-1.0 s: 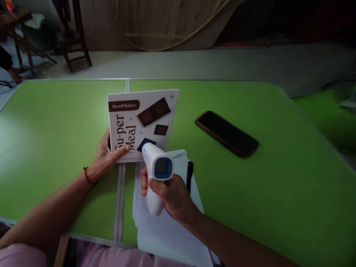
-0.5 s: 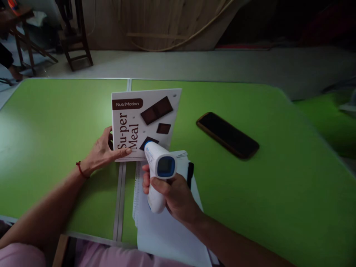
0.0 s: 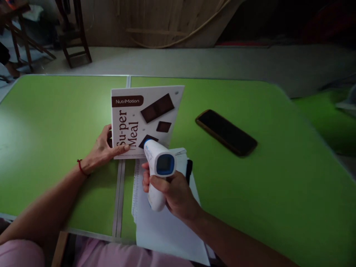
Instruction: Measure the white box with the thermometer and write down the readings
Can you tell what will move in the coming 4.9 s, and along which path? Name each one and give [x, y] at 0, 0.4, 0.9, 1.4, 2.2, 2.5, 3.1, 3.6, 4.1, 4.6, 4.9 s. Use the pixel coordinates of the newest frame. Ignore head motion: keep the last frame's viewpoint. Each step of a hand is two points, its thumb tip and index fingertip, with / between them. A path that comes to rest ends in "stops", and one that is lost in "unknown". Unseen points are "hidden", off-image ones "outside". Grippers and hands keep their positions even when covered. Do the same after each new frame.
white Super Meal box: [145, 122] [145, 121] [134, 106] [132, 104] [141, 108] stops
white and blue infrared thermometer: [159, 171] [159, 170] [192, 141] [204, 140] [208, 145] stops
black pen: [189, 173] [189, 173] [189, 173] [189, 173] [213, 181] [253, 150] [255, 168] [201, 166] [195, 166] stops
left hand: [131, 148]/[122, 130] [131, 148]/[122, 129] [123, 138]/[111, 119] [125, 137]/[118, 128] [163, 196]/[152, 177] [165, 205]/[156, 176] [196, 247]/[203, 202] [166, 208]/[156, 172] stops
right hand: [144, 176]/[141, 172] [143, 176]/[141, 172] [186, 150]/[187, 136] [202, 149]/[201, 136] [210, 164]/[204, 150] [247, 141]/[251, 142] [193, 154]/[194, 148] [164, 158]/[167, 158] [159, 158]/[160, 162] stops

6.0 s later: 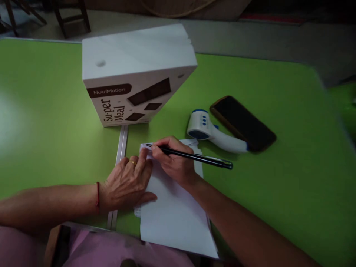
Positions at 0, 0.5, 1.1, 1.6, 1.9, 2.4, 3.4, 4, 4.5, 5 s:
black pen: [190, 155] [190, 156] [192, 156] [198, 157] [196, 156] [195, 155] [196, 155] [194, 155] [193, 155] [192, 172]
right hand: [153, 145]/[154, 149] [153, 146]/[154, 151] [155, 145]/[155, 149] [156, 145]/[157, 150] [157, 145]/[157, 150] [156, 144]/[156, 149] [157, 144]/[157, 149] [155, 145]/[156, 149] [155, 144]/[156, 149] [163, 146]/[158, 145]

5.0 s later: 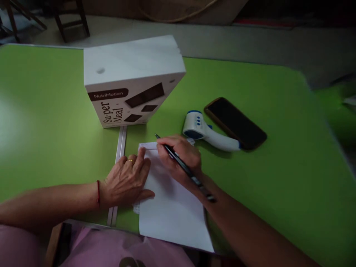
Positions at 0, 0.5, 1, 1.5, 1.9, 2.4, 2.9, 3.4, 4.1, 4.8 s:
white Super Meal box: [132, 82] [132, 82] [128, 91] [137, 100] [136, 100] [138, 100] [138, 100] [135, 91] [129, 82] [129, 82]
white and blue infrared thermometer: [206, 132] [200, 125] [214, 114] [161, 157] [151, 152] [151, 153] [151, 152] [174, 139] [188, 140] [184, 136]
black pen: [185, 168] [129, 166] [129, 166] [129, 166] [129, 166] [129, 166] [129, 166] [129, 166] [133, 153] [204, 159]
left hand: [151, 195]/[145, 161] [111, 113]/[62, 70] [115, 126]/[104, 106] [120, 125]/[114, 117] [120, 125]/[114, 118] [121, 127]/[117, 117] [120, 127]/[115, 117] [116, 127]/[107, 107] [137, 170]/[121, 161] [144, 214]/[151, 183]
right hand: [160, 145]/[155, 144] [195, 138]/[184, 126] [201, 127]/[212, 115] [147, 161]/[147, 160] [145, 155]/[137, 156] [146, 157]/[139, 159] [148, 157]/[139, 160] [161, 153]/[159, 147] [187, 148]/[194, 145] [178, 146]/[181, 142]

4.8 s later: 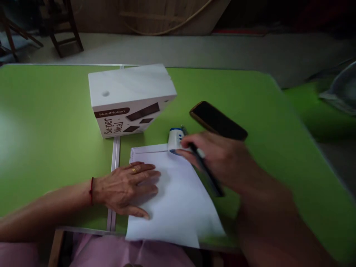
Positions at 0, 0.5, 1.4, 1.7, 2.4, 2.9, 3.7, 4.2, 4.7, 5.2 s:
white and blue infrared thermometer: [181, 142] [191, 144] [171, 155] stops
black pen: [202, 163] [219, 157] [180, 170] [176, 158] [172, 160] [169, 162] [169, 162] [169, 161] [169, 160] [176, 159]
left hand: [152, 221]/[155, 189] [141, 234]/[161, 192] [159, 242]/[165, 192] [155, 214]/[146, 170] [152, 207]/[136, 169] [152, 206]/[136, 167] [151, 205]/[136, 163] stops
right hand: [177, 152]/[179, 148] [176, 147]/[197, 140] [162, 154]/[147, 146] [146, 153]/[146, 151] [139, 151]/[141, 155] [138, 152]/[139, 158] [139, 152]/[140, 158] [138, 153]/[140, 158] [139, 151]/[142, 157] [144, 151]/[144, 156]

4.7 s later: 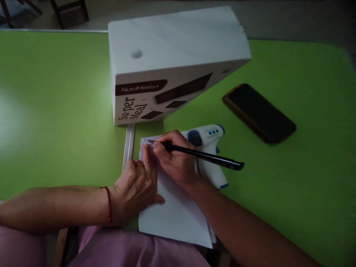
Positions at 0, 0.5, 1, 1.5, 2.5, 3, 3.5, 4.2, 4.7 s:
white Super Meal box: [170, 68] [170, 68] [170, 68] [170, 68] [170, 68] [170, 68] [145, 86] [160, 95] [162, 93]
white and blue infrared thermometer: [209, 150] [209, 150] [209, 150] [209, 150] [209, 150] [209, 149] [239, 129] [185, 158] [184, 158]
black pen: [197, 154] [207, 152] [202, 153] [201, 152] [228, 169] [173, 158] stops
left hand: [161, 198]/[149, 155] [161, 198]/[151, 155] [161, 198]/[152, 157] [161, 197]/[152, 156] [161, 198]/[150, 156] [153, 133]/[81, 44] [129, 113]/[118, 103] [139, 121]/[125, 111] [139, 121]/[127, 111]
right hand: [156, 141]/[159, 148] [162, 141]/[162, 147] [160, 141]/[161, 146] [158, 141]/[160, 147] [173, 138]/[171, 136] [188, 143]/[195, 134] [211, 133]/[215, 135] [161, 160]/[160, 164] [161, 160]/[160, 166]

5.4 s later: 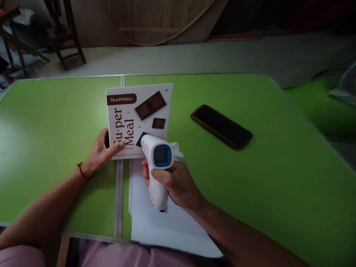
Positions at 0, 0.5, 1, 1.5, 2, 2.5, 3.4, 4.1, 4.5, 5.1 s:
white Super Meal box: [139, 121] [138, 113] [131, 109] stops
white and blue infrared thermometer: [157, 168] [170, 166] [173, 161] [175, 157] stops
black pen: [160, 170] [160, 170] [143, 173] [147, 176] [169, 166] [181, 161] [178, 165] stops
left hand: [126, 142]/[118, 134] [124, 143]/[113, 125] [143, 182]/[131, 172] [146, 186]/[133, 190] [153, 206]/[143, 173] [168, 241]/[150, 179] [156, 211]/[142, 170] [156, 210]/[142, 174] [155, 211]/[143, 170] [155, 209]/[142, 171]
right hand: [145, 172]/[149, 176] [161, 174]/[163, 176] unknown

